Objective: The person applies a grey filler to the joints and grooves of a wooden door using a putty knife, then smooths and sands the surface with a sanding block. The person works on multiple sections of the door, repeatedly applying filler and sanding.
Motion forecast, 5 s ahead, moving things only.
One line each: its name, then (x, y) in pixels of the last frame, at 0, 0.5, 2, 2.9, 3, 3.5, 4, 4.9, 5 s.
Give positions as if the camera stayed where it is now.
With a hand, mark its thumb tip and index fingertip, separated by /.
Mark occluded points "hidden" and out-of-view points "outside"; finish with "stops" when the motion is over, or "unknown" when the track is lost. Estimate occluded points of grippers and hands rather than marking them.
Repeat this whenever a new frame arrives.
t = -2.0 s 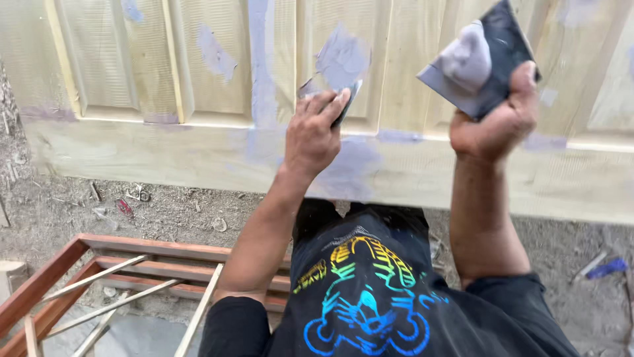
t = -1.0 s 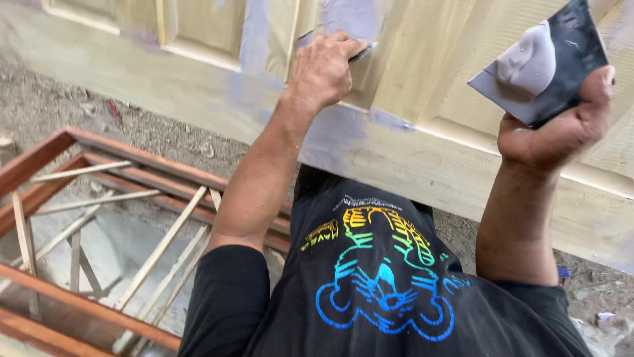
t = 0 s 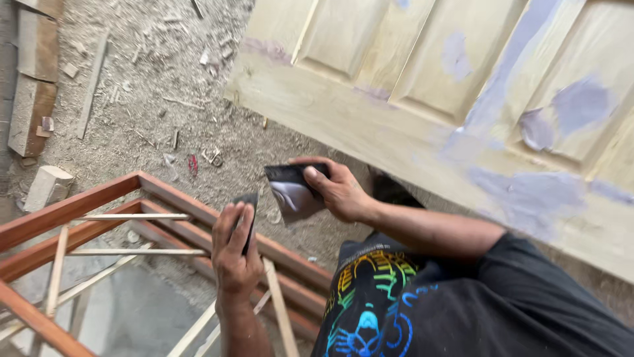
small dark putty scraper: (246, 220) (209, 81) (140, 2) outside outside outside outside outside outside
large dark scraper plate with a blob of grey filler: (297, 190) (224, 32) (194, 1) outside outside outside outside outside outside
left hand: (253, 228)/(250, 206) (204, 96)/(221, 66) (132, 12)/(146, 6) outside outside outside outside outside outside
right hand: (307, 170)/(292, 164) (234, 7)/(224, 5) (211, 2)/outside outside outside outside outside outside outside

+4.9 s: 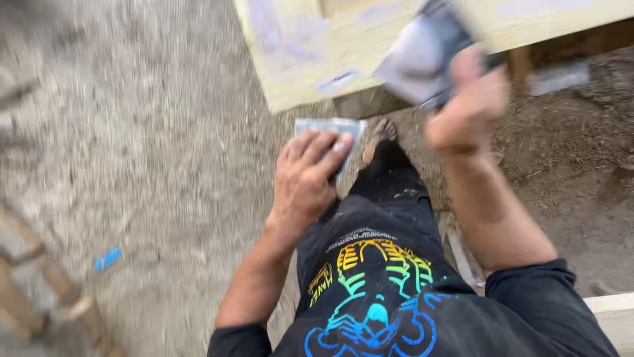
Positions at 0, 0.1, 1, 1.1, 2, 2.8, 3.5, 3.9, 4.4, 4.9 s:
small dark putty scraper: (330, 145) (322, 122) (336, 87) (340, 95) outside (240, 13) outside outside outside outside
large dark scraper plate with a blob of grey filler: (436, 58) (477, 23) (472, 24) (468, 25) outside (304, 129) (276, 91) (268, 69) (255, 37) (308, 93)
left hand: (335, 165)/(348, 138) (336, 140)/(342, 112) (353, 103)/(353, 73) (355, 111)/(358, 81) outside (220, 30)/(253, 29) outside outside outside outside
right hand: (463, 60)/(447, 69) (516, 17)/(493, 6) (512, 14)/(492, 5) (505, 17)/(485, 3) outside (314, 148)/(325, 133) (287, 107)/(300, 96) (275, 83)/(289, 74) (264, 49)/(284, 41) (320, 110)/(325, 93)

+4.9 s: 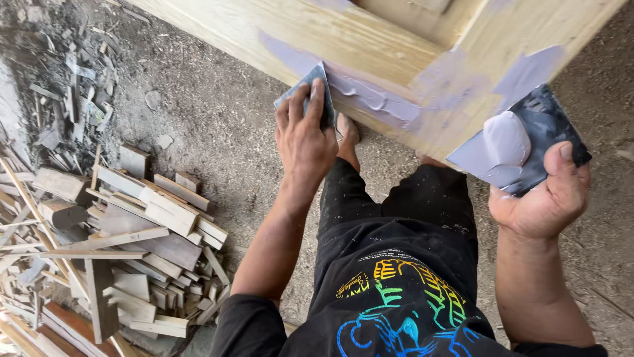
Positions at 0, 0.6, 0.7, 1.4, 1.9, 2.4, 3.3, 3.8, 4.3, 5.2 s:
small dark putty scraper: (308, 97) (393, 144) (398, 147) (384, 163) (350, 201) (173, 220) (220, 353) (237, 112) (401, 75) outside
large dark scraper plate with a blob of grey filler: (520, 142) (561, 143) (562, 144) (547, 139) (414, 168) (218, 207) (330, 300) (344, 186) (515, 63) outside
left hand: (324, 123)/(317, 83) (409, 177)/(410, 128) (415, 182)/(417, 132) (402, 188)/(405, 151) (345, 225)/(354, 204) (200, 225)/(193, 215) (207, 354)/outside (233, 142)/(258, 146) (374, 109)/(434, 88) outside
right hand: (563, 150)/(539, 124) (605, 145)/(584, 130) (607, 144)/(586, 130) (596, 141)/(568, 124) (448, 150)/(406, 132) (241, 178)/(236, 160) (357, 331)/(351, 277) (392, 209)/(391, 158) (559, 76)/(567, 49) outside

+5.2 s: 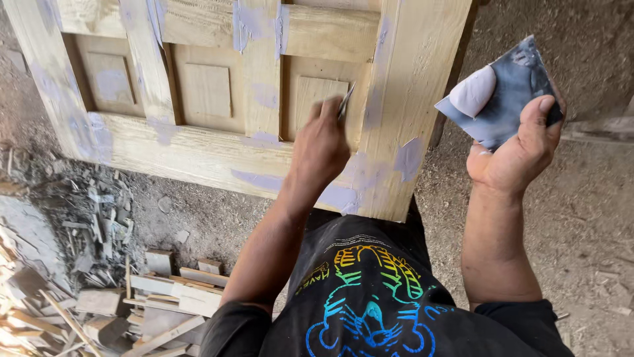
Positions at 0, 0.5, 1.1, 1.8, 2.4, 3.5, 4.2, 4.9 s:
small dark putty scraper: (346, 102) (385, 39) (343, 184) (408, 113) (435, 212) outside outside (84, 49)
large dark scraper plate with a blob of grey filler: (500, 96) (522, 101) (409, 179) (512, 256) (448, 202) outside outside (181, 168)
left hand: (340, 119)/(341, 99) (392, 55)/(386, 41) (339, 192)/(359, 164) (381, 125)/(416, 137) (406, 229)/(445, 225) outside outside (82, 56)/(99, 67)
right hand: (558, 97)/(544, 75) (578, 108)/(560, 85) (442, 174)/(421, 153) (538, 274)/(537, 245) (488, 206)/(460, 174) outside outside (179, 195)/(197, 185)

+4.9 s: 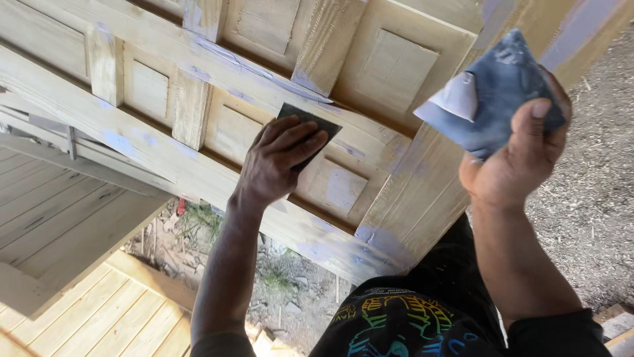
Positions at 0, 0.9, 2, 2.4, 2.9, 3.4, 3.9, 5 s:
small dark putty scraper: (307, 135) (303, 124) (329, 107) (320, 123) (311, 124) (306, 179) (296, 115) (242, 81)
large dark scraper plate with a blob of grey filler: (490, 97) (503, 111) (507, 128) (493, 127) (460, 116) (362, 165) (453, 87) (439, 97)
left hand: (311, 148)/(326, 132) (313, 132)/(328, 119) (345, 121)/(345, 113) (321, 140)/(340, 122) (308, 141)/(325, 123) (315, 210)/(333, 197) (294, 129)/(311, 113) (244, 104)/(259, 88)
right hand: (544, 108)/(536, 86) (541, 121)/(529, 115) (544, 142)/(531, 130) (527, 138)/(517, 130) (490, 119)/(483, 107) (370, 137)/(354, 133) (470, 74)/(459, 68) (461, 93)/(446, 89)

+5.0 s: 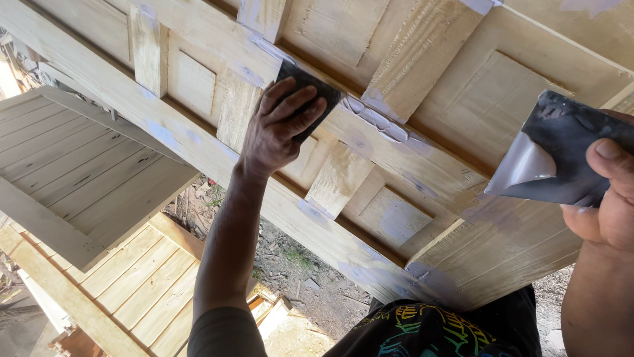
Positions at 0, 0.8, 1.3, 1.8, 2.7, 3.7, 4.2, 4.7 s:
small dark putty scraper: (306, 97) (250, 63) (235, 61) (269, 83) (362, 148) (393, 175) (434, 306) (324, 310)
large dark scraper plate with a blob of grey filler: (560, 151) (543, 155) (540, 147) (551, 174) (561, 195) (554, 197) (485, 239) (423, 297)
left hand: (305, 121)/(326, 109) (260, 82)/(269, 62) (247, 78)/(257, 59) (282, 105)/(271, 67) (382, 173)/(379, 131) (406, 200)/(415, 159) (416, 326)/(439, 328) (335, 325)/(348, 331)
right hand: (596, 155)/(572, 141) (576, 148)/(567, 129) (563, 152)/(561, 126) (584, 170)/(567, 152) (595, 184)/(580, 169) (586, 188)/(571, 171) (506, 239)/(489, 209) (446, 304)/(444, 272)

